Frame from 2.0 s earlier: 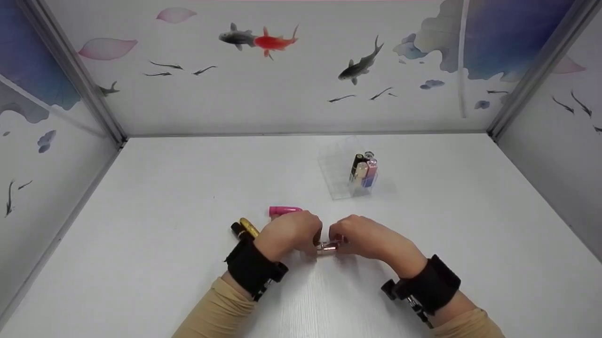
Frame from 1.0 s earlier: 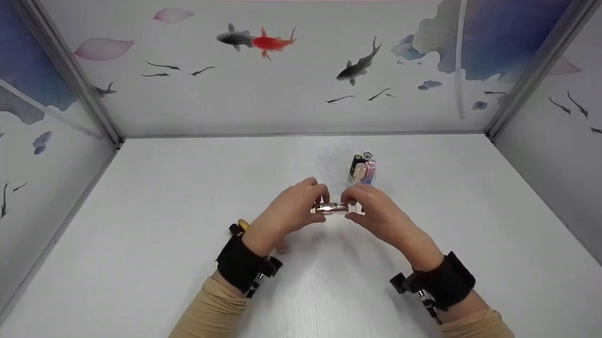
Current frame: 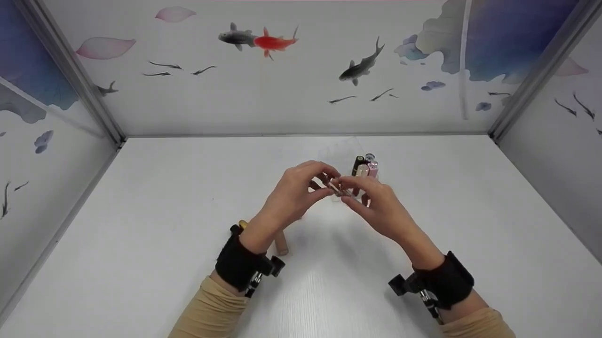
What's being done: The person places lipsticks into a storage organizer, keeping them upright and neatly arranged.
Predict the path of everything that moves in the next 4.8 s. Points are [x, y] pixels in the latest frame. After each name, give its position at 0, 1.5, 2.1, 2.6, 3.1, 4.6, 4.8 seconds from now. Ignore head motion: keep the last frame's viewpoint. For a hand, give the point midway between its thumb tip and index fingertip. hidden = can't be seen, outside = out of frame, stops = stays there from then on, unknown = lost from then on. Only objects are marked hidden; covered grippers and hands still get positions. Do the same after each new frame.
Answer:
shiny rose-gold lipstick: [334, 187] [358, 146] [356, 146] [353, 150] [353, 153] [352, 158] [352, 158]
left hand: [341, 185] [354, 155] [356, 160] [350, 164] [351, 168] [356, 178] [357, 179]
right hand: [344, 191] [363, 139] [361, 141] [362, 146] [361, 149] [360, 156] [359, 157]

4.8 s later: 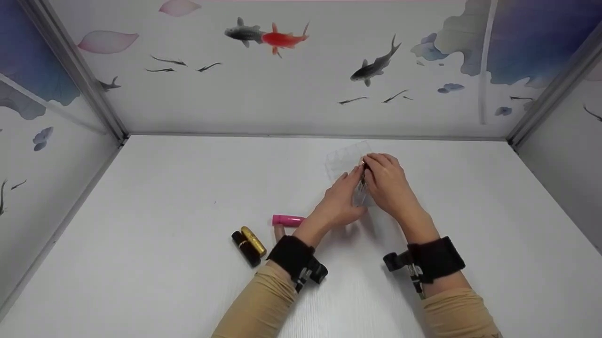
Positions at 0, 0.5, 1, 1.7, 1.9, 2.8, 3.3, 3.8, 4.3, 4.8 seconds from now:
bright pink lipstick: [288, 221] [288, 221] [288, 221] [288, 221] [288, 221] [293, 223] [297, 223] [310, 214] [332, 191] [357, 168]
left hand: [366, 187] [361, 184] [349, 182] [295, 210] [290, 212] [296, 220] [300, 220] [311, 215] [333, 195] [355, 176]
right hand: [369, 164] [369, 164] [364, 169] [322, 212] [314, 218] [304, 223] [310, 221] [323, 212] [347, 187] [367, 159]

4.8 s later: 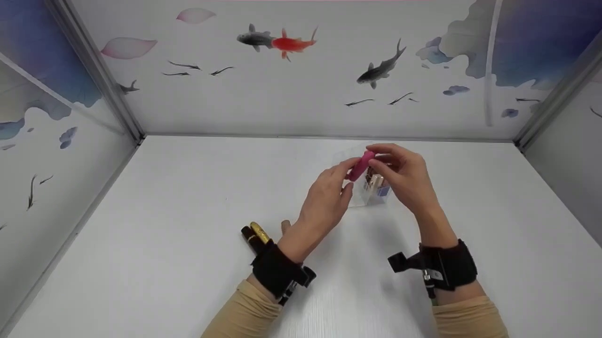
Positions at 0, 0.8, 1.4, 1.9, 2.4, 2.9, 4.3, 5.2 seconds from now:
bright pink lipstick: [361, 165] [383, 147] [386, 147] [384, 151] [381, 158] stops
left hand: [360, 174] [380, 158] [384, 160] [385, 165] [382, 170] [382, 171] [342, 172] [291, 221]
right hand: [371, 158] [394, 141] [396, 144] [394, 149] [390, 156] [388, 159] [372, 152] [306, 230]

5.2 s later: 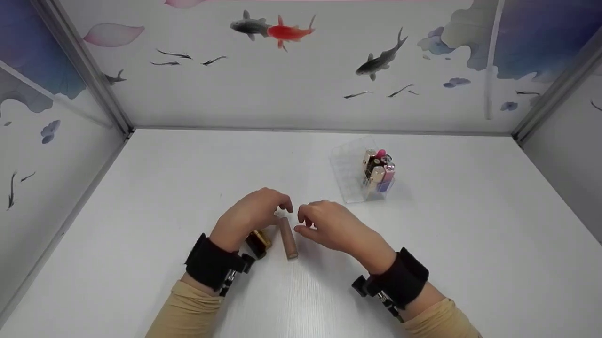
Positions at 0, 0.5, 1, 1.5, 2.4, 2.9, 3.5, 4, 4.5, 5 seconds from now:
tan lipstick tube: [288, 238] [291, 239] [297, 225] [309, 199] [353, 145] [357, 136] [361, 141] [363, 145] [364, 148] [364, 153]
left hand: [289, 218] [291, 224] [293, 221] [311, 193] [351, 152] [353, 149] [358, 152] [360, 156] [360, 160] [361, 166]
right hand: [305, 227] [304, 240] [307, 230] [312, 202] [357, 142] [369, 133] [374, 140] [374, 145] [375, 148] [371, 153]

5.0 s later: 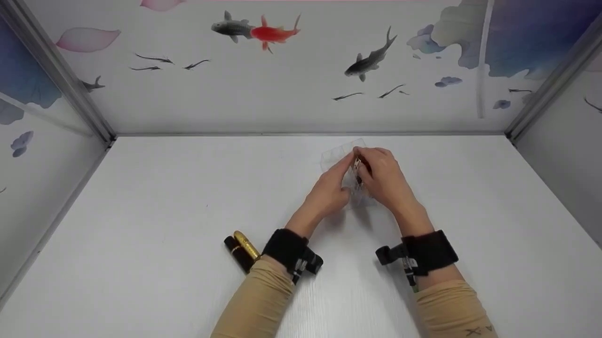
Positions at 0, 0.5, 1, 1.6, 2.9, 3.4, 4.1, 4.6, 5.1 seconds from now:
gold bullet-shaped lipstick: [246, 245] [246, 245] [246, 245] [246, 245] [250, 247] [263, 225] [297, 172] [339, 153] [372, 139]
left hand: [352, 171] [348, 166] [336, 172] [296, 189] [261, 230] [275, 215] [302, 165] [340, 154] [366, 151]
right hand: [362, 157] [361, 157] [345, 165] [317, 189] [264, 248] [272, 233] [301, 168] [343, 145] [375, 133]

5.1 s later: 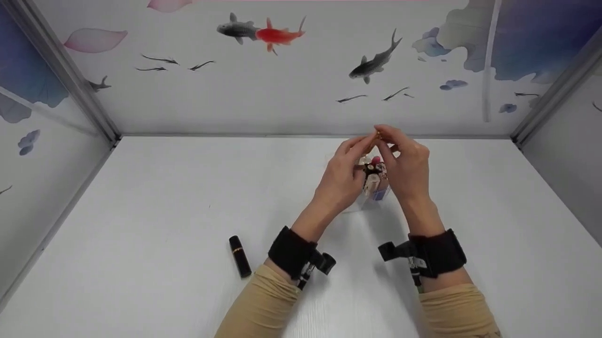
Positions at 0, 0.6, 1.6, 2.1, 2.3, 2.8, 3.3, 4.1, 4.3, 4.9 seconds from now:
gold bullet-shaped lipstick: [376, 141] [376, 147] [372, 153] stops
left hand: [370, 153] [370, 161] [369, 167] [374, 168] [374, 168] [369, 162] [363, 169] [297, 201] [276, 208] [240, 247]
right hand: [379, 135] [380, 142] [378, 149] [375, 153] [374, 152] [381, 147] [376, 153] [316, 209] [296, 226] [264, 252]

